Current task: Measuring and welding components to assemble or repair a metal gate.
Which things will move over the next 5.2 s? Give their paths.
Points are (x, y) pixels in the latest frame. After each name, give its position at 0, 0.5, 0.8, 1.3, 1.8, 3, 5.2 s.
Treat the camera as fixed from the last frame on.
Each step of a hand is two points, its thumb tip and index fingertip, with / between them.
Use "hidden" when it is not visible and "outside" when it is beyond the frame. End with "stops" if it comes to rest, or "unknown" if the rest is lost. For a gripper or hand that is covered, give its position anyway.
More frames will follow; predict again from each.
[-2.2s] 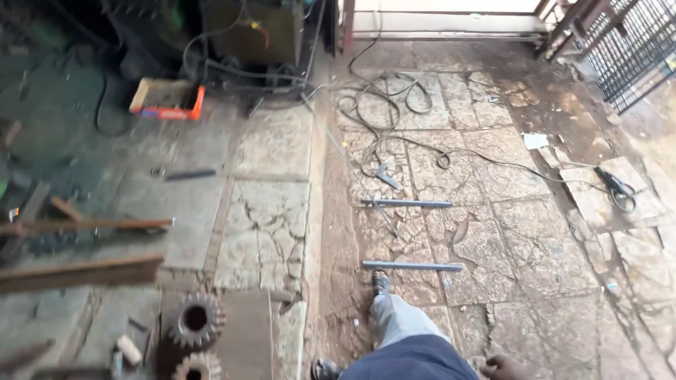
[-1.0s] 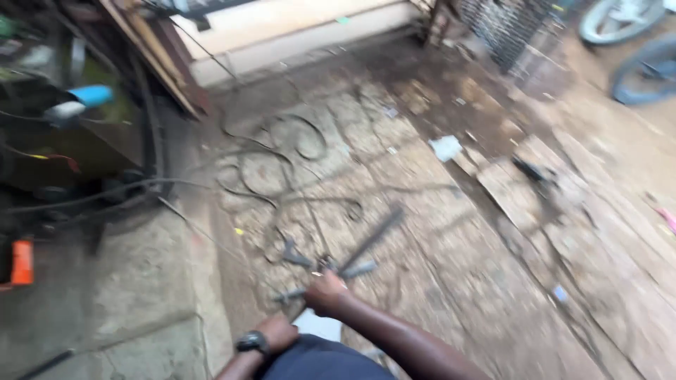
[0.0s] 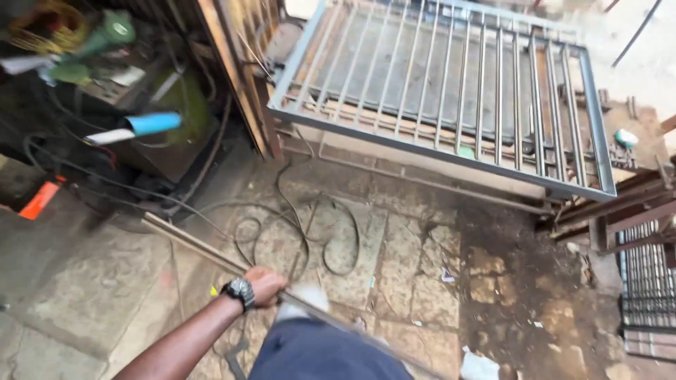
long thin steel rod: hidden hidden hidden hidden hidden (414, 97) (423, 67)
long thin steel rod: (306, 307) (412, 165) (436, 129) (440, 148) (445, 150) hidden (411, 124)
left hand: (274, 296)/(277, 292) (351, 154)/(360, 146) (357, 131)/(360, 119) (352, 155)/(348, 143) (356, 156)/(351, 148) (410, 26)/(408, 24) (397, 130)/(391, 125)
right hand: (454, 377)/(469, 376) (504, 212)/(521, 212) (504, 155)/(517, 150) (504, 161)/(515, 153) (515, 163)/(524, 156) (516, 56)/(522, 55) unknown

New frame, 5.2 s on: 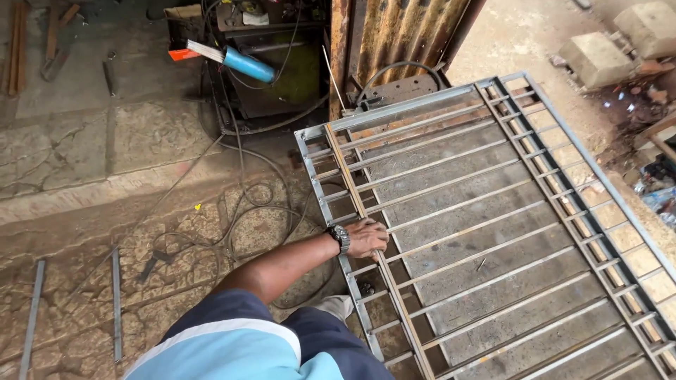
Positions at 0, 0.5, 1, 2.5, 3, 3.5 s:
long thin steel rod: hidden (395, 264) (390, 247) (456, 368) stops
long thin steel rod: (387, 274) (382, 282) (382, 282) (392, 346) (396, 345) (398, 345)
left hand: (376, 262)/(379, 251) (386, 250)/(385, 247) (386, 244)/(386, 239) (342, 243)/(348, 237) (349, 242)/(355, 239) (352, 244)/(359, 244)

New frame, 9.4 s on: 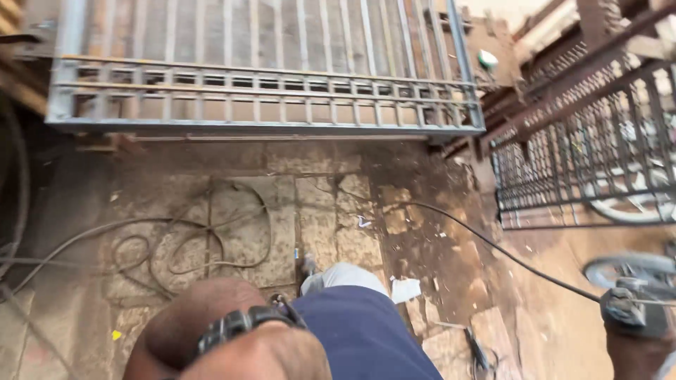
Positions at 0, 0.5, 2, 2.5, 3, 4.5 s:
long thin steel rod: (269, 92) (269, 92) (269, 92) (269, 92) (269, 92) (368, 80)
blue and black welding electrode holder: (636, 304) (538, 244) (467, 21) stops
white and green tape measure: (487, 59) (487, 59) (487, 59) (493, 75) (501, 94) (479, 220)
right hand: (596, 300)/(614, 300) (526, 256)/(539, 247) (470, 31)/(484, 16) (466, 70)/(468, 59) (485, 106)/(504, 89) (465, 218)/(472, 222)

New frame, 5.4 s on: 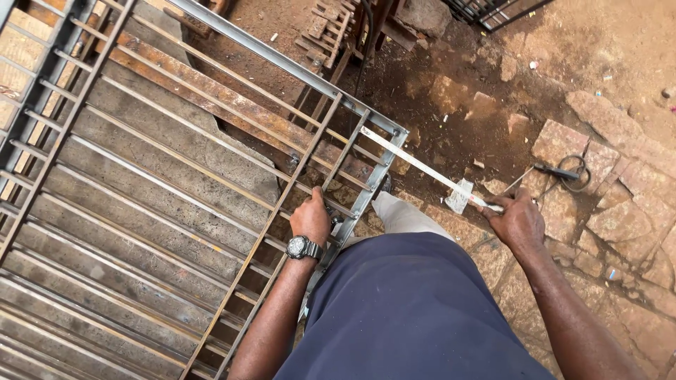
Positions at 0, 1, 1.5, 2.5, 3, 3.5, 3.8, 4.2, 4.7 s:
long thin steel rod: (248, 256) (241, 261) (243, 258) (233, 227) (208, 189) (241, 244) (215, 379) (223, 368) (222, 364)
long thin steel rod: (275, 274) outside stops
blue and black welding electrode holder: outside outside outside outside outside (458, 12) (577, 59) (556, 166) (438, 156)
white and green tape measure: (496, 208) (474, 185) (472, 185) (402, 10) (340, 32) (282, 52) stops
left hand: (319, 207)/(316, 192) (287, 190)/(289, 176) (290, 186)/(289, 175) (340, 165)/(339, 164) (414, 184)/(417, 182) (393, 169)/(396, 164) (303, 197)/(302, 192) (296, 198)/(297, 193) (294, 190)/(297, 188)
right hand: (479, 216)/(489, 204) (461, 190)/(472, 180) (459, 189)/(471, 179) (417, 2)/outside unknown

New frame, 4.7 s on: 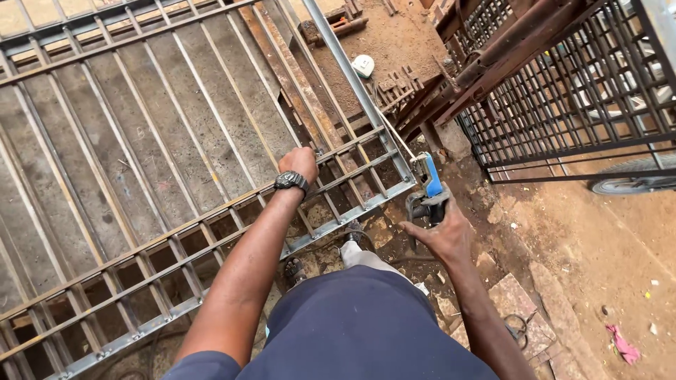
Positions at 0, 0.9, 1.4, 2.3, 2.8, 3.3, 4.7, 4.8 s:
long thin steel rod: (185, 262) (185, 262) (185, 262) (185, 262) (185, 262) (185, 262) (204, 254) (204, 254)
blue and black welding electrode holder: (431, 198) (443, 212) (440, 214) (438, 215) (437, 216) (448, 220) (452, 240) (452, 240)
left hand: (308, 162)/(310, 163) (307, 162)/(307, 163) (307, 161)/(307, 161) (309, 165)/(308, 162) (307, 162)/(307, 163) (309, 167)/(307, 164) (330, 184)/(331, 186) (330, 185)/(330, 186)
right hand: (402, 226)/(444, 187) (411, 239)/(442, 208) (409, 244)/(442, 216) (409, 246)/(440, 218) (407, 244)/(439, 216) (413, 246)/(444, 220) (416, 272)/(452, 241) (416, 273)/(453, 240)

